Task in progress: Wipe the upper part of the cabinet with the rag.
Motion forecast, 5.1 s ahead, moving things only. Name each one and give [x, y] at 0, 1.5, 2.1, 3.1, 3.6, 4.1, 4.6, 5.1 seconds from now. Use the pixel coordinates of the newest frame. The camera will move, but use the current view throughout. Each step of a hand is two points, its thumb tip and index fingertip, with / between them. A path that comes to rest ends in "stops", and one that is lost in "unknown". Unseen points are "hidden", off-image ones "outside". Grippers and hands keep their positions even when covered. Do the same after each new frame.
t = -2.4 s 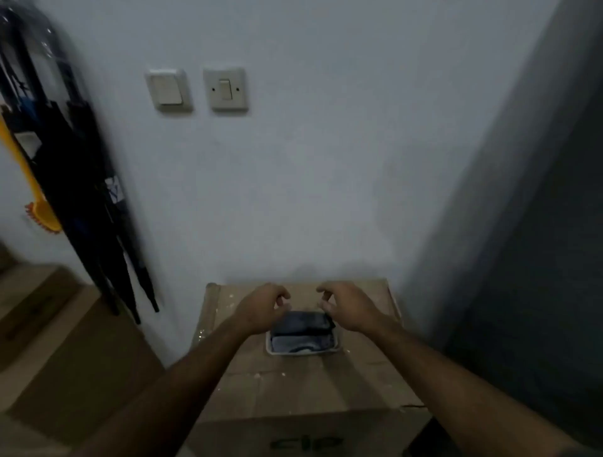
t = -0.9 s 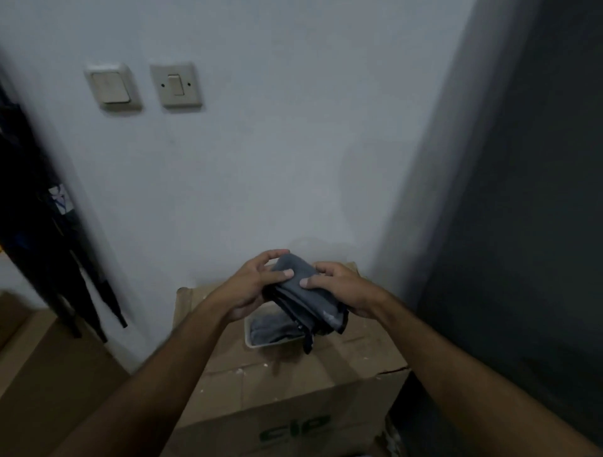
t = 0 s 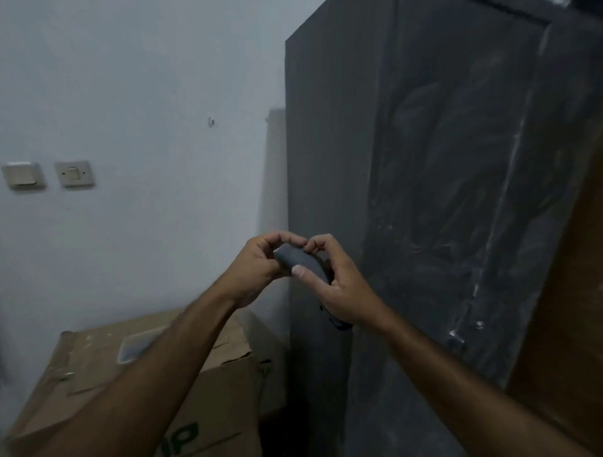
gray rag with black trim: [306, 269] outside outside outside [472, 22] [505, 9] outside outside
left hand: [295, 266]/[302, 246] [401, 72]/[393, 54] [408, 77]/[402, 60] [407, 78]/[401, 61] [411, 79]/[403, 61] [412, 82]/[403, 62] [445, 102]/[435, 70] [448, 105]/[436, 70]
right hand: [296, 270]/[305, 254] outside [434, 6]/outside [431, 9]/outside [464, 41]/[453, 26] [506, 16]/outside [528, 14]/outside [533, 20]/outside

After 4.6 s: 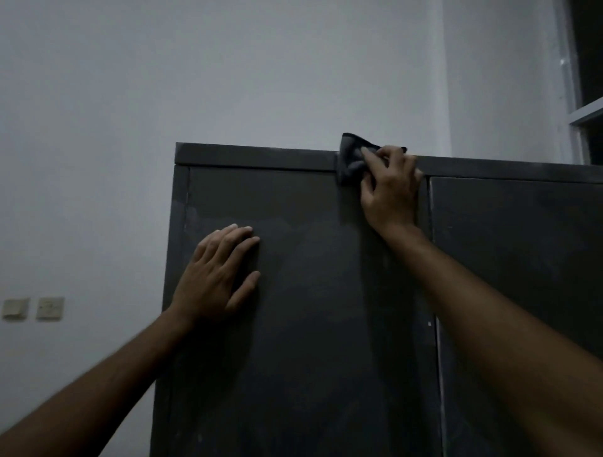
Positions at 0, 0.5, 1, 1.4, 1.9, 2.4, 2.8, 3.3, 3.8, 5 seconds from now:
gray rag with black trim: [359, 158] [375, 160] [331, 155] [313, 153] [293, 195] [377, 183] [420, 181] [453, 169] [405, 177] [454, 194]
left hand: [256, 271]/[252, 237] [263, 275]/[254, 237] [264, 276]/[255, 237] [264, 275]/[254, 236] [261, 274]/[253, 236] [261, 275]/[253, 236] [261, 275]/[253, 236] [268, 273]/[252, 236] [272, 272]/[253, 236] [294, 273]/[275, 244]
right hand: [369, 176]/[366, 151] [384, 179]/[381, 155] [340, 173]/[336, 151] [321, 170]/[320, 150] [305, 210]/[300, 188] [390, 194]/[384, 176] [440, 191]/[427, 166] [451, 190]/[448, 162] [410, 195]/[403, 175] [469, 204]/[452, 188]

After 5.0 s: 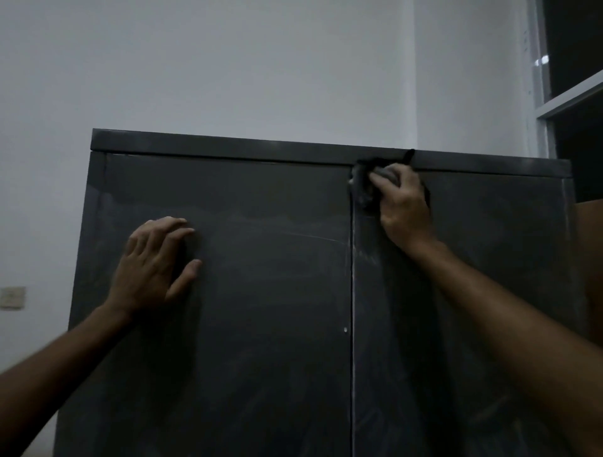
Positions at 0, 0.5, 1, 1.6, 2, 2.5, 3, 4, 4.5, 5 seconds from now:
gray rag with black trim: [375, 184] [386, 194] [424, 203] [471, 159] [472, 159] [472, 153] [457, 156] [502, 184] [551, 161] [533, 179]
left hand: [199, 260]/[188, 231] [278, 287]/[277, 245] [278, 289]/[277, 246] [279, 291]/[276, 247] [280, 290]/[276, 247] [323, 285]/[316, 245] [340, 292]/[334, 250] [346, 295]/[336, 250] stops
right hand: [387, 194]/[375, 177] [390, 214]/[380, 191] [426, 223]/[419, 199] [469, 177]/[470, 157] [470, 177]/[471, 156] [472, 170]/[472, 150] [458, 172]/[455, 151] [509, 197]/[508, 181] [552, 172]/[555, 164] [536, 194]/[539, 181]

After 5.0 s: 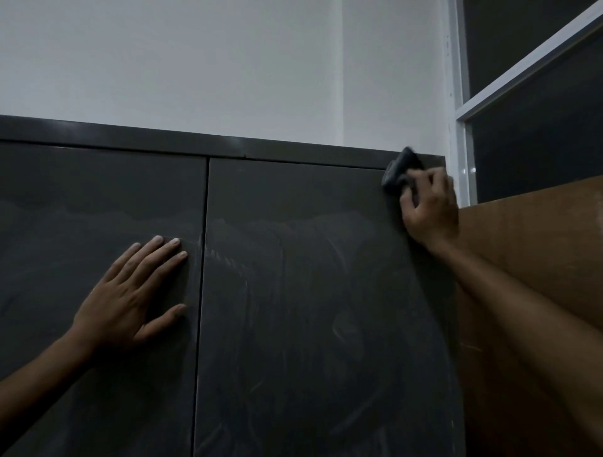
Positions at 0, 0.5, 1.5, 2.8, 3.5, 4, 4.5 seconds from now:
gray rag with black trim: [403, 174] [419, 193] [408, 200] [323, 240] [316, 203] [267, 264] [258, 243]
right hand: [405, 189]/[410, 176] [421, 205]/[425, 189] [408, 215]/[412, 204] [327, 251]/[327, 234] [317, 222]/[321, 200] [274, 273]/[266, 253] [264, 255]/[259, 234]

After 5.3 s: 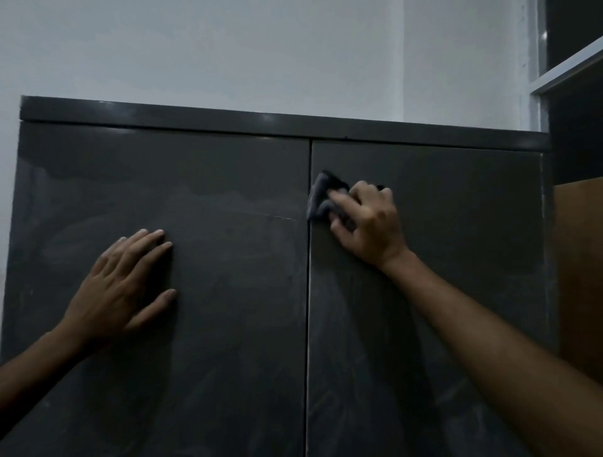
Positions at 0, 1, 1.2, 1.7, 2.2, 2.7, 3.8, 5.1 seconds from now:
gray rag with black trim: [330, 198] [253, 244] [278, 181] [238, 202] [189, 251] [187, 196] [113, 243] [53, 162]
left hand: [177, 286]/[166, 242] [163, 294]/[158, 244] [163, 294]/[157, 244] [161, 295]/[157, 244] [81, 313]/[78, 259] [85, 314]/[78, 259] [64, 332]/[74, 275] [60, 329]/[70, 283]
right hand: [334, 213]/[332, 192] [260, 252]/[254, 232] [280, 198]/[283, 177] [240, 220]/[245, 196] [199, 261]/[191, 238] [191, 211]/[193, 189] [124, 252]/[116, 232] [55, 182]/[65, 162]

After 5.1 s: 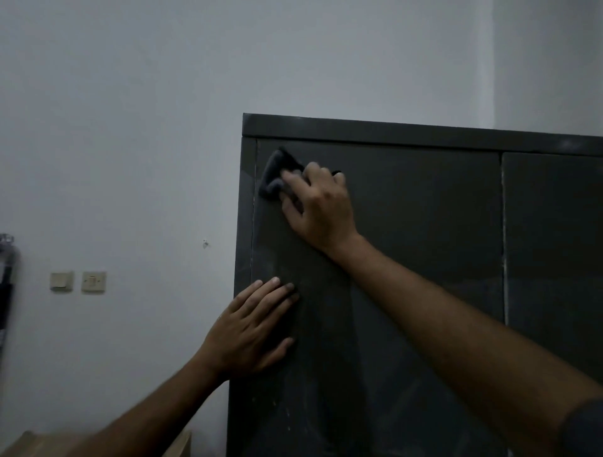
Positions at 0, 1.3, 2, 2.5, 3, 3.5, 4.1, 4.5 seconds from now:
gray rag with black trim: [282, 176] [228, 192] [320, 260] [256, 268] [294, 329] [314, 283] [366, 306] [400, 320]
left hand: [292, 333]/[292, 289] [290, 332]/[294, 291] [319, 285]/[299, 253] [252, 288]/[237, 242] [280, 340]/[298, 308] [302, 294]/[314, 262] [356, 320]/[368, 288] [390, 329]/[402, 299]
right hand: [286, 195]/[288, 175] [241, 204]/[241, 188] [323, 243]/[324, 244] [363, 298]/[364, 290] [422, 329]/[430, 302] [423, 351]/[432, 315] [426, 354]/[436, 318] [473, 364]/[479, 328]

